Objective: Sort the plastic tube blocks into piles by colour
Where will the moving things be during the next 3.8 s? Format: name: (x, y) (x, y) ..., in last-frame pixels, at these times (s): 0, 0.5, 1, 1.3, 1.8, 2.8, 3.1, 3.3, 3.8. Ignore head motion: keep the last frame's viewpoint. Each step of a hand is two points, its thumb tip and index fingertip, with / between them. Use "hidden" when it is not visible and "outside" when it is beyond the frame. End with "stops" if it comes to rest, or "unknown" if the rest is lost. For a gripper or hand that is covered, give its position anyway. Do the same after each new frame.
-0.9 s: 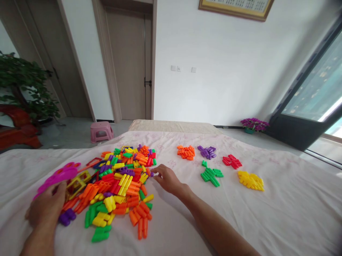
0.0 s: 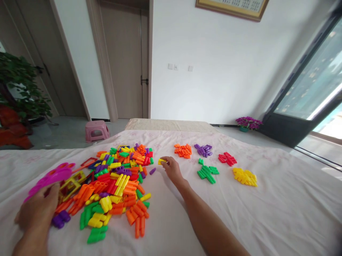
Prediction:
short yellow tube block: (162, 161) (222, 160) hidden hidden hidden hidden hidden hidden hidden
single long yellow tube block: (145, 198) (145, 198) (145, 198) (145, 198) (158, 170) (192, 184) (214, 193) stops
right hand: (163, 162)/(161, 160) (227, 161)/(226, 159) (227, 163)/(225, 159) (160, 185)/(156, 180) (160, 173)/(159, 172) (238, 168)/(240, 165) (179, 166)/(177, 165) (132, 187)/(128, 178) (125, 191)/(121, 179)

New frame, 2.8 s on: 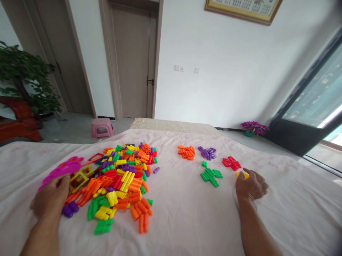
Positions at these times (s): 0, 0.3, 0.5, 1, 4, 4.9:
single long yellow tube block: (198, 184) (221, 194) (221, 194) (221, 194) hidden hidden
long yellow multi-tube block: (127, 181) (127, 181) (127, 181) (131, 182) (249, 195) (249, 195)
orange double tube block: hidden hidden hidden hidden (150, 189) (162, 171)
left hand: (71, 176)/(61, 180) (70, 175)/(63, 179) (70, 174)/(63, 179) (70, 175)/(66, 177) (64, 179)/(59, 177) (64, 176)/(62, 175)
right hand: (243, 172)/(245, 169) (183, 167)/(181, 166) (138, 184)/(134, 174) (131, 187)/(127, 176) (203, 168)/(201, 165) (162, 173)/(164, 170)

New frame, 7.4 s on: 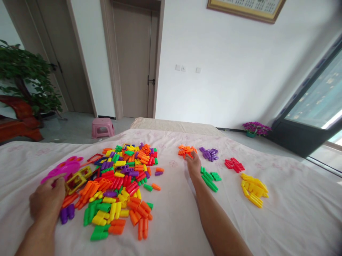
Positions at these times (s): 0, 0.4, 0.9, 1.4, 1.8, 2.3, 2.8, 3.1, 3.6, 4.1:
single orange tube block: (159, 170) (159, 169) (182, 153) hidden hidden hidden hidden hidden hidden hidden
joined orange tube block: hidden hidden (145, 151) (145, 151) (149, 153) (165, 158) (160, 160) (144, 168) (169, 157) (170, 149)
left hand: (63, 176)/(60, 177) (62, 177)/(61, 178) (62, 176)/(61, 177) (62, 176)/(62, 177) (62, 176)/(63, 176) (64, 177)/(62, 177) (87, 164)/(87, 159) (135, 170)/(136, 166) (120, 162)/(122, 160) (59, 176)/(55, 177)
right hand: (186, 155)/(189, 150) (160, 170)/(160, 168) (184, 155)/(185, 151) (142, 158)/(146, 152) (149, 156)/(148, 152) (165, 158)/(164, 158) (158, 161)/(157, 161) (141, 172)/(145, 172) (167, 158)/(167, 159) (173, 153)/(172, 149)

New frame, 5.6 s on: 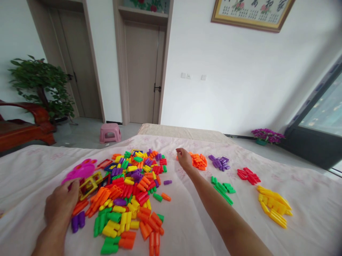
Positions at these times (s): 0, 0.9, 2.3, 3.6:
short orange tube block: hidden (169, 148) (176, 154) hidden
short purple tube block: hidden (164, 148) (133, 170) (132, 175)
left hand: (78, 178)/(75, 183) (77, 179)/(75, 184) (131, 172)/(129, 167) (74, 180)/(73, 182)
right hand: (179, 154)/(176, 150) (169, 152)/(168, 152) (175, 157)/(176, 160) (161, 155)/(160, 154)

